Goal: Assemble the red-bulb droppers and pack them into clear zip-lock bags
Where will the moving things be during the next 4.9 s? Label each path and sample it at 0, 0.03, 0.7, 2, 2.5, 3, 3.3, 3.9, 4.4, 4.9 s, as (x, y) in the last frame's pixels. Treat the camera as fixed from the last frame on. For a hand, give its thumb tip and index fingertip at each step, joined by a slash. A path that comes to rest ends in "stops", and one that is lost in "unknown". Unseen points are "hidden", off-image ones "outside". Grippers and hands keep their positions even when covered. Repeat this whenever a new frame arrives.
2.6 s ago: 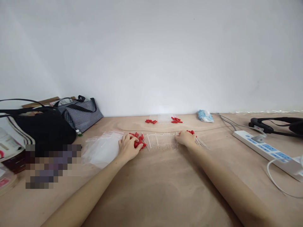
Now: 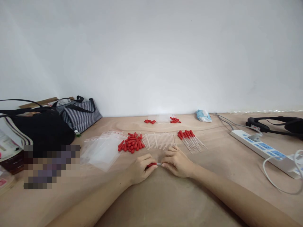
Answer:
red rubber bulb: (153, 164) (153, 164) (181, 133) hidden hidden hidden hidden hidden hidden hidden
clear glass dropper tube: (161, 164) (161, 164) (186, 142) hidden hidden hidden hidden hidden hidden hidden
red rubber bulb: hidden hidden hidden (154, 163) (154, 158) (154, 162) (155, 165) (157, 157) (184, 133) hidden
clear glass dropper tube: hidden hidden hidden (168, 154) (165, 159) (163, 162) (164, 165) (167, 158) (188, 141) hidden
left hand: (156, 166)/(157, 166) (156, 166)/(157, 164) (150, 159)/(151, 159) (156, 164)/(158, 160) (155, 159)/(157, 160) (157, 163)/(159, 165) (158, 166)/(160, 168) (155, 162)/(156, 152) (151, 158)/(152, 158) (145, 151)/(145, 151)
right hand: (163, 165)/(163, 166) (163, 165)/(163, 166) (186, 138)/(187, 139) (171, 155)/(170, 156) (168, 161)/(162, 159) (166, 163)/(160, 163) (166, 165)/(160, 166) (169, 157)/(166, 157) (189, 138)/(189, 138) (175, 138)/(178, 140)

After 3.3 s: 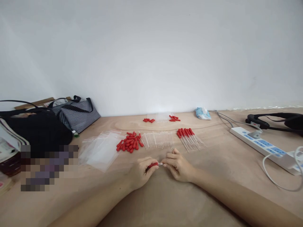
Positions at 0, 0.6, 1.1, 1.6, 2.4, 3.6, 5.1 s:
red rubber bulb: (153, 165) (155, 156) (183, 132) hidden hidden hidden hidden
clear glass dropper tube: (162, 164) (165, 157) (187, 140) hidden hidden hidden hidden
clear glass dropper tube: hidden hidden hidden hidden (171, 140) (165, 156) (162, 166)
left hand: (157, 165)/(158, 167) (154, 161)/(155, 151) (149, 158)/(151, 158) (144, 151)/(144, 150) (134, 145)/(133, 147) (154, 163)/(159, 161) (158, 166)/(159, 169)
right hand: (165, 164)/(159, 165) (168, 156)/(165, 157) (188, 137)/(188, 136) (174, 136)/(177, 139) (172, 135)/(174, 138) (168, 157)/(165, 157) (163, 164)/(160, 167)

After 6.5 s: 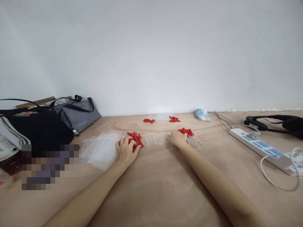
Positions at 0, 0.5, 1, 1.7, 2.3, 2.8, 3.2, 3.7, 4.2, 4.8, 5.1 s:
red rubber bulb: hidden (153, 154) (156, 154) (152, 158) (154, 159) (154, 164) (155, 161) (176, 132) stops
clear glass dropper tube: (169, 140) (170, 145) (165, 154) (162, 159) (161, 159) (162, 164) (162, 161) (180, 139) hidden hidden hidden
clear glass dropper tube: hidden hidden hidden hidden hidden hidden hidden hidden hidden (170, 140) (167, 150)
left hand: (139, 145)/(135, 146) (150, 155)/(150, 155) (154, 157)/(158, 154) (155, 159)/(158, 161) (157, 159)/(158, 160) (159, 165)/(159, 167) (158, 163)/(159, 164) (139, 148)/(138, 144) (144, 145)/(139, 146) (147, 161)/(150, 161) (152, 158)/(154, 160)
right hand: (171, 137)/(172, 139) (171, 145)/(171, 147) (168, 156)/(168, 158) (165, 161)/(165, 164) (165, 159)/(164, 162) (165, 162)/(162, 165) (163, 163)/(160, 165) (177, 135)/(179, 137) (172, 137)/(174, 140) (172, 138)/(173, 139) (171, 154)/(167, 152)

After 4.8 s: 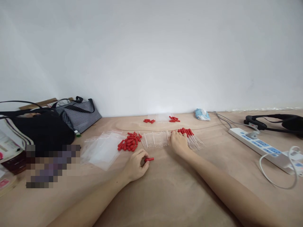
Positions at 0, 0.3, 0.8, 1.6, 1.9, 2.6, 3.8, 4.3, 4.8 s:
red rubber bulb: (150, 160) (150, 158) (152, 155) (153, 164) (154, 164) (177, 132) hidden hidden hidden
clear glass dropper tube: (170, 140) (167, 150) (162, 156) (161, 163) (161, 165) (181, 138) hidden hidden hidden
clear glass dropper tube: hidden hidden hidden hidden hidden hidden (167, 136) (167, 155) (162, 158)
left hand: (148, 161)/(150, 161) (152, 158)/(154, 160) (154, 157)/(156, 157) (158, 165)/(158, 169) (158, 165)/(158, 169) (136, 147)/(133, 143) (136, 145)/(134, 149) (153, 161)/(155, 159) (155, 159)/(156, 161)
right hand: (171, 138)/(172, 139) (171, 153)/(167, 152) (164, 160)/(160, 158) (165, 163)/(161, 165) (162, 164)/(159, 166) (180, 136)/(180, 136) (169, 137)/(170, 137) (174, 157)/(167, 155) (168, 160)/(163, 160)

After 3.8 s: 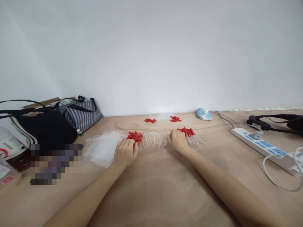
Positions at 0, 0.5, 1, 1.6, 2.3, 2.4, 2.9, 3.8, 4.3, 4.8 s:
red rubber bulb: hidden (150, 160) (154, 157) (155, 163) (162, 140) (169, 133) (171, 132) hidden hidden hidden
clear glass dropper tube: (168, 136) (167, 154) (163, 158) (163, 163) (169, 145) (174, 140) hidden hidden hidden hidden
red rubber bulb: hidden hidden hidden hidden hidden hidden hidden (147, 154) (157, 156) (154, 153)
clear glass dropper tube: hidden hidden hidden hidden hidden hidden hidden (166, 147) (166, 157) (163, 155)
left hand: (137, 144)/(135, 148) (154, 160)/(156, 158) (156, 158)/(157, 160) (158, 164)/(159, 166) (147, 151)/(147, 144) (141, 147)/(140, 143) (136, 147)/(133, 147) (149, 155)/(151, 157) (157, 157)/(161, 158) (156, 157)/(160, 156)
right hand: (170, 137)/(171, 137) (174, 156)/(168, 155) (168, 160)/(164, 160) (168, 163)/(165, 165) (170, 147)/(169, 148) (173, 140)/(172, 138) (171, 136)/(171, 137) (169, 150)/(167, 150) (168, 160)/(164, 160) (168, 158)/(164, 158)

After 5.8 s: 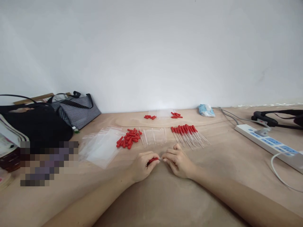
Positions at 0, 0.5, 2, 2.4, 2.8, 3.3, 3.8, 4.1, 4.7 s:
red rubber bulb: (154, 160) (164, 137) (169, 130) stops
clear glass dropper tube: (162, 159) (171, 143) hidden (173, 138) (173, 138) (173, 138) (173, 138) (173, 138) hidden
red rubber bulb: hidden hidden (135, 135) (153, 154) (155, 153) (154, 156) (155, 160) (154, 157) (172, 129)
clear glass dropper tube: hidden hidden (169, 134) (167, 150) (164, 152) (163, 157) (163, 159) (163, 156) (174, 135)
left hand: (159, 160)/(160, 163) (149, 152)/(150, 143) (136, 136)/(139, 135) (154, 155)/(153, 153) (154, 154)/(159, 153) (156, 157)/(158, 159) (158, 161)/(159, 163) (158, 158)/(158, 154) (139, 138)/(138, 137)
right hand: (165, 159)/(161, 161) (174, 146)/(171, 145) (170, 133)/(171, 135) (174, 153)/(168, 152) (170, 155)/(164, 154) (168, 158)/(163, 158) (166, 159)/(162, 162) (166, 157)/(164, 158) (174, 133)/(174, 134)

